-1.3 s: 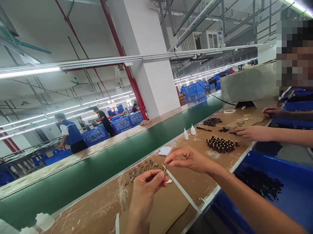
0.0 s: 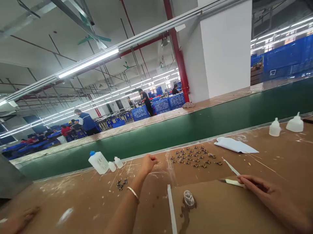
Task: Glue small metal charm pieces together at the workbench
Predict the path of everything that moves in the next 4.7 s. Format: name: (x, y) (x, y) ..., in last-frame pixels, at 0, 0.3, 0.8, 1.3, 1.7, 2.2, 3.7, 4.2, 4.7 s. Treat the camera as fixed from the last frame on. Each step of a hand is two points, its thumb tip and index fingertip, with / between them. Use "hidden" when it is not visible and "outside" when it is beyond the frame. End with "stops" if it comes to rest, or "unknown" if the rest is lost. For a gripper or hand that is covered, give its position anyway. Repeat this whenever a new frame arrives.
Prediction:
small metal clasp charm: hidden hidden hidden hidden hidden hidden (118, 185) (125, 182) (134, 178)
left hand: (159, 160)/(158, 162) (151, 202)/(153, 204) (153, 205)/(157, 209) (153, 211)/(155, 220) (151, 214)/(155, 216) (151, 217)/(156, 213) (117, 184)/(116, 185) (123, 175)/(121, 175) (133, 181)/(133, 181)
right hand: (240, 177)/(240, 182) (239, 181)/(238, 182) (241, 182)/(241, 184) (241, 182)/(240, 183) (241, 183)/(241, 184) (237, 183)/(240, 184) unknown

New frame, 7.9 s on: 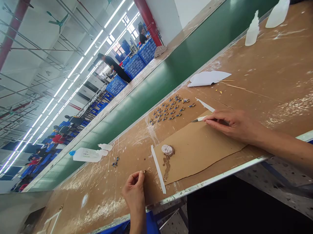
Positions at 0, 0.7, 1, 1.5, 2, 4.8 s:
small metal clasp charm: (144, 172) (144, 171) (145, 170) (145, 170) (145, 170) (188, 227)
right hand: (208, 121)/(203, 122) (209, 120)/(204, 122) (210, 120)/(205, 123) (211, 120)/(205, 122) (211, 120)/(205, 123) (201, 227)/(194, 225)

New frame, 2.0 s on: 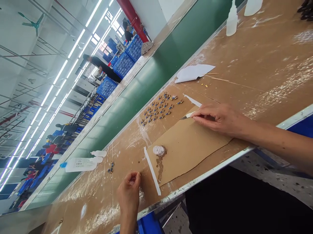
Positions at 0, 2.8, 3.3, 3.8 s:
small metal clasp charm: (139, 174) (178, 233) outside outside
right hand: (197, 117)/(192, 120) (190, 232)/(184, 230) (188, 232)/(185, 233) outside

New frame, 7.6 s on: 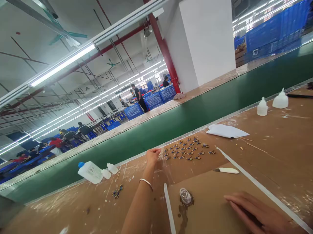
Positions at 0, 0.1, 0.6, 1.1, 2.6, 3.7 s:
tiny dark charm disc: (155, 199) (155, 199) hidden hidden (158, 213) (161, 213)
left hand: (160, 148)/(159, 151) (154, 155)/(154, 158) (155, 203)/(158, 204) (152, 203)/(156, 206) (152, 220)/(158, 215) (152, 223)/(161, 217)
right hand: (236, 209)/(225, 199) (236, 212)/(227, 200) (234, 215)/(225, 202) (235, 211)/(228, 206) (233, 209)/(227, 206) (233, 209)/(229, 203)

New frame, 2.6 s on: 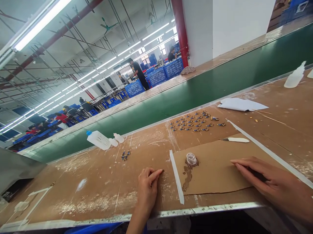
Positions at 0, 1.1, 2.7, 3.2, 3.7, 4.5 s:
small metal clasp charm: hidden hidden (122, 156) (129, 155) (139, 155) (185, 154)
left hand: (158, 174)/(163, 172) (158, 177)/(166, 173) (121, 156)/(121, 157) (124, 149)/(122, 149) (138, 155)/(136, 156) (184, 156)/(180, 156)

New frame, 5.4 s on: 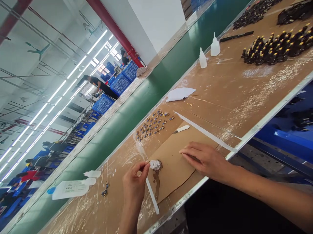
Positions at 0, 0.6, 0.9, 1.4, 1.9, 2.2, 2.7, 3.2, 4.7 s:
small metal clasp charm: (149, 163) (135, 179) (140, 189) (140, 187) (140, 187) (142, 186) (140, 193) outside (140, 194)
left hand: (148, 165)/(149, 168) (136, 181)/(134, 184) (137, 190)/(137, 193) (139, 188)/(139, 191) (140, 188)/(139, 191) (141, 187)/(140, 191) (139, 198)/(138, 198) unknown
right hand: (186, 155)/(180, 156) (186, 155)/(180, 155) (185, 156)/(181, 156) (186, 156)/(181, 155) (185, 155)/(181, 155) (186, 155)/(182, 155) (187, 157)/(180, 157) outside (191, 170)/(181, 171)

